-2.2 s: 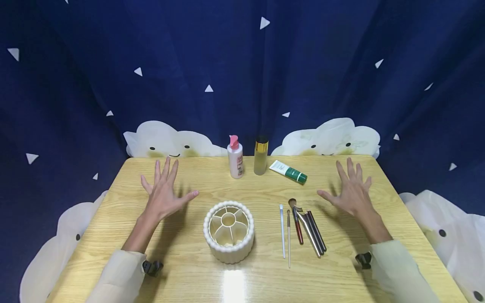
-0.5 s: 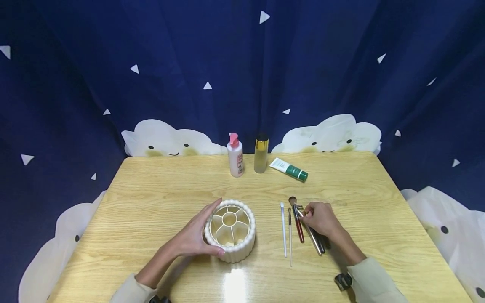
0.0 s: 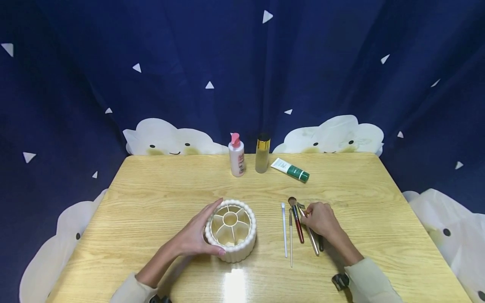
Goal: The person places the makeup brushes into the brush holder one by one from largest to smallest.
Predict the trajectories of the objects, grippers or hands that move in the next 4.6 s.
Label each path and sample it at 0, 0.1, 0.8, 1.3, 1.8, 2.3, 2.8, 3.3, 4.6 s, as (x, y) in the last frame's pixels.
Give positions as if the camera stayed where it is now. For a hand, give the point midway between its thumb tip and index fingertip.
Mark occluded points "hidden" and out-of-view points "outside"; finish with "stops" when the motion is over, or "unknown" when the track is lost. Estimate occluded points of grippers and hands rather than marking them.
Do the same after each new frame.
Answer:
silver fan brush: (309, 230) (309, 230) (304, 212) (284, 197) (253, 184) (243, 193) (240, 201) (239, 208) (240, 207)
right hand: (306, 217) (306, 217) (303, 197) (287, 184) (264, 177) (250, 187) (244, 194) (240, 201) (295, 205)

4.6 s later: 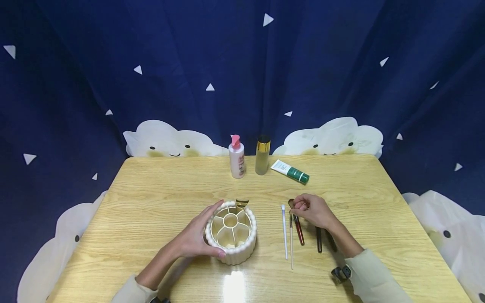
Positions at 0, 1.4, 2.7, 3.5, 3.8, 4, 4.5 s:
red-handled powder brush: (298, 224) (297, 215) (266, 200) (253, 210) (250, 210) (249, 213) (246, 216)
right hand: (295, 206) (299, 209) (273, 198) (258, 208) (254, 212) (251, 216) (249, 220)

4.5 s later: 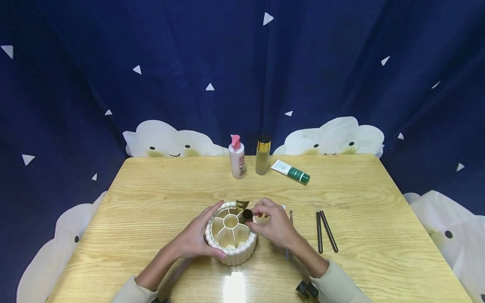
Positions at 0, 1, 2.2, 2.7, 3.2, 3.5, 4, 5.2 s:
slim black makeup stick: (328, 231) (328, 231) (332, 233) (329, 228) (312, 219) (300, 216) (275, 214) (250, 228)
right hand: (249, 220) (297, 211) (327, 218) (326, 213) (311, 201) (302, 198) (281, 198) (253, 215)

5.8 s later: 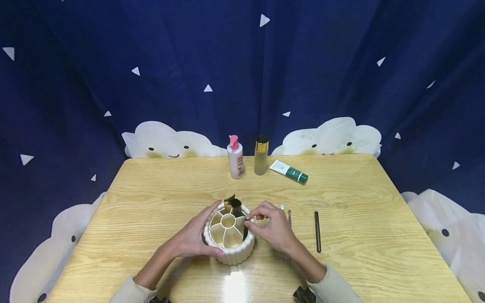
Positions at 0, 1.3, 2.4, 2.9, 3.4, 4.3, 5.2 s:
slim black makeup stick: (318, 231) (318, 231) (319, 231) (315, 230) (306, 218) (276, 214) (253, 221)
right hand: (248, 222) (309, 210) (319, 223) (317, 222) (309, 208) (286, 206) (260, 214)

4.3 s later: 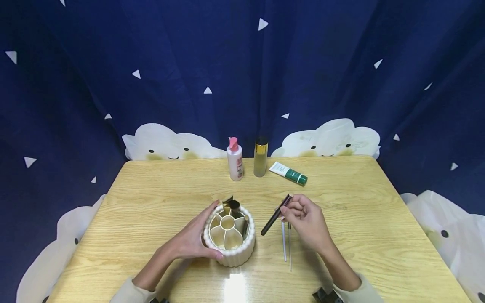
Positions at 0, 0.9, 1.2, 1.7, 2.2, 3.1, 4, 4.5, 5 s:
slim black makeup stick: (275, 215) (251, 223) (247, 227) (244, 230) (243, 224) stops
right hand: (285, 207) (259, 215) (255, 221) (251, 226) (259, 222) (292, 218) (293, 226) (294, 224) (292, 215)

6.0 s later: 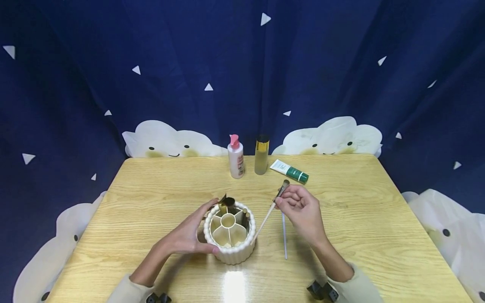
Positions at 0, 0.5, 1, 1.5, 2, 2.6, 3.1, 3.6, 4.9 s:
thin pale brush with brown tip: (269, 212) (256, 215) (248, 226) stops
thin white brush: (284, 232) (284, 232) (284, 232) (284, 232) (284, 232) (284, 232) (284, 231) (286, 229) (268, 214)
right hand: (281, 198) (268, 205) (256, 217) (252, 224) (256, 225) (280, 209) (286, 216) (287, 218) (278, 201)

